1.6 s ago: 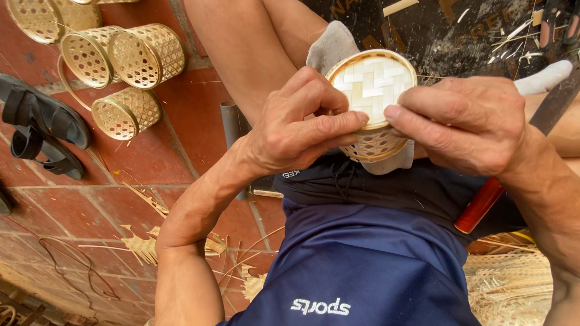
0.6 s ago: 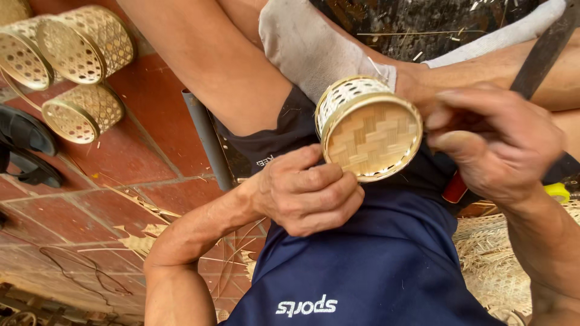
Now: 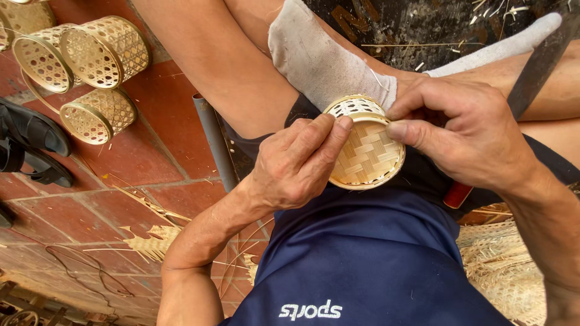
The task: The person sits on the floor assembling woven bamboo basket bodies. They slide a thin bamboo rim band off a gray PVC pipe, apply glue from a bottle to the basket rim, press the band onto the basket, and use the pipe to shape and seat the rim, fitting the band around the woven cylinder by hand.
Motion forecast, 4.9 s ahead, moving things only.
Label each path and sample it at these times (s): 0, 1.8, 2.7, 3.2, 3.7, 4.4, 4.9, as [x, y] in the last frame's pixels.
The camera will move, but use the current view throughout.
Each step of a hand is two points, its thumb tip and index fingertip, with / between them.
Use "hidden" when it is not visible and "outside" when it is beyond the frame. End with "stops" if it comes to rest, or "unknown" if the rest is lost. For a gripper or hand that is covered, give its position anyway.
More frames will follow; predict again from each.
woven bamboo basket with solid base: [362, 143] outside outside outside outside outside outside
left hand: [329, 140]/[342, 118] outside outside outside outside outside outside

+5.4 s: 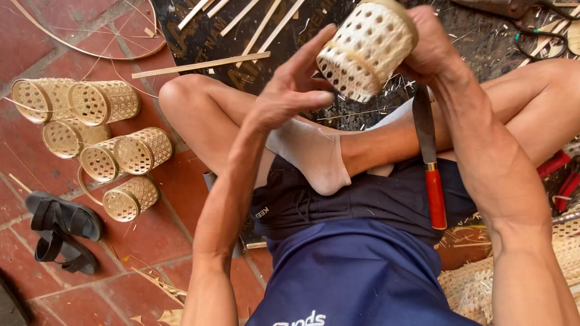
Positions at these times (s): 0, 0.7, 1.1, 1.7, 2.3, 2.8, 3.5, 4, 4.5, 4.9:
woven bamboo basket with solid base: [367, 50] [347, 54] [347, 52] [347, 52] [347, 52] [347, 52] [370, 70] [372, 80] stops
gray PVC pipe: [227, 200] [227, 200] [227, 200] [228, 220] [282, 213] [403, 171] [494, 108] [442, 136] [422, 134] [414, 121]
left hand: [322, 64]/[325, 27] [328, 63]/[326, 49] [228, 63]/[232, 53] [221, 204]/[210, 201] [247, 218]/[243, 206] [331, 183]/[316, 142] [377, 115]/[347, 35] [374, 124]/[353, 59] [369, 125]/[352, 57] [369, 120]/[352, 53]
right hand: [372, 27]/[367, 33] [447, 35]/[445, 28] [457, 27]/[453, 26] [503, 43]/[497, 42] [306, 175]/[300, 149] [389, 207]/[370, 165] [479, 149]/[471, 89] [425, 114]/[450, 36] [403, 135]/[424, 71] [386, 116]/[408, 51]

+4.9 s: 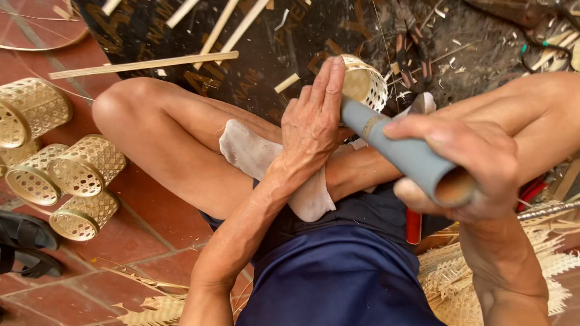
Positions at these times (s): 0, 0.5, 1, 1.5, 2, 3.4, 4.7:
woven bamboo basket with solid base: [361, 86] [361, 87] [368, 70] [365, 81] [357, 85] [359, 70] [370, 86]
gray PVC pipe: [403, 149] [444, 116] [445, 105] [408, 106] [400, 131] [406, 95] [512, 123]
left hand: [352, 127]/[338, 58] [356, 114]/[341, 46] [360, 107]/[345, 33] [358, 109]/[346, 39] [355, 108]/[340, 41] [357, 104]/[336, 36] [364, 125]/[344, 82]
right hand: [380, 177]/[415, 119] [415, 149]/[482, 111] [403, 122]/[460, 80] [394, 126]/[468, 102] [375, 140]/[439, 112] [391, 98]/[449, 64] [519, 238]/[531, 209]

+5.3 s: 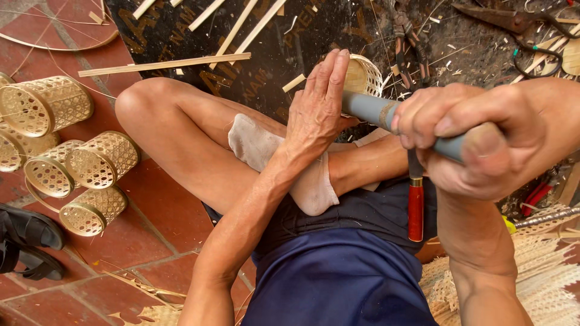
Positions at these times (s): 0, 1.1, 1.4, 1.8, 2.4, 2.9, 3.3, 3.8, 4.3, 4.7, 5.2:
woven bamboo basket with solid base: [361, 80] [373, 64] [374, 68] [372, 73] [370, 74] [370, 61] [307, 85] [312, 105] [371, 113] [388, 148] [330, 105]
gray PVC pipe: [412, 122] [440, 111] [409, 95] [461, 99] [407, 110] [520, 86] [450, 13] outside [397, 77] stops
left hand: [353, 122]/[343, 51] [373, 116]/[350, 44] [348, 91]/[357, 43] [380, 114]/[365, 40] [365, 104]/[349, 38] [382, 90]/[348, 16] [246, 103]/[287, 75] [246, 98]/[304, 75] [327, 132]/[335, 72] [367, 164]/[359, 77] [300, 103]/[337, 77]
right hand: [475, 132]/[458, 126] [508, 145]/[494, 135] [466, 93]/[452, 105] [517, 119]/[493, 121] [457, 110]/[439, 118] [526, 161]/[509, 149] unknown

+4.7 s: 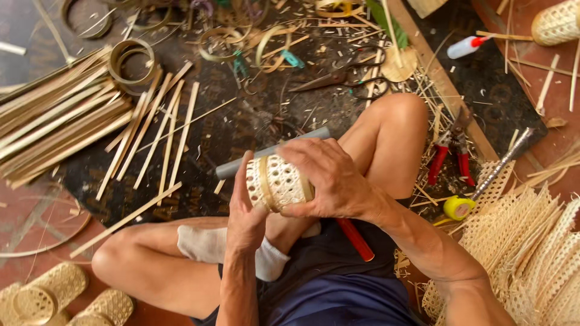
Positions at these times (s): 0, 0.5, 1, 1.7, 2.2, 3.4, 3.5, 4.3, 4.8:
woven bamboo basket with solid base: [279, 184] [247, 175] [292, 164] [310, 166] [273, 184] [248, 188] [240, 190] [219, 188] [275, 170]
white glue bottle with red cap: [466, 47] [464, 44] [416, 74] [289, 152] [380, 125] [310, 208] [310, 189] [349, 137] [281, 131]
left hand: [258, 202]/[244, 150] [219, 185]/[247, 154] [251, 171]/[293, 149] [271, 165]/[314, 155] [214, 204]/[258, 151] [201, 225]/[229, 170] [201, 237]/[219, 178] [232, 233]/[181, 191] [234, 186]/[269, 175]
right hand: [287, 210]/[285, 145] [450, 53]/[486, 26] unknown

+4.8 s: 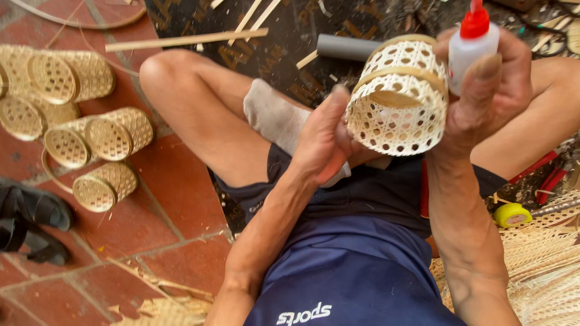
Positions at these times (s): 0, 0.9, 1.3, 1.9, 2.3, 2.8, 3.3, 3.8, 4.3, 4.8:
woven bamboo basket with solid base: [399, 97] [367, 155] [379, 167] [375, 170] [383, 178] [383, 175] [391, 184] [383, 202] [396, 200] [387, 226]
white glue bottle with red cap: [473, 50] [471, 208] [405, 224] [398, 206] [405, 200] [435, 171] [430, 170] [408, 186] [424, 234] [417, 266]
left hand: [331, 88]/[363, 98] [313, 192]/[338, 76] [321, 211]/[345, 91] [317, 214]/[347, 94] [321, 221]/[357, 102] [321, 208]/[361, 98] [321, 214]/[371, 125] [311, 220]/[386, 127] [312, 229]/[367, 119] [297, 256]/[370, 178]
right hand: [489, 71]/[474, 40] [432, 224]/[434, 190] [431, 248]/[415, 216] [425, 239]/[400, 192] [432, 241]/[411, 198] [442, 208]/[430, 169] [445, 215]/[442, 172] [425, 229]/[420, 187] [434, 262]/[421, 233] [437, 302]/[431, 279]

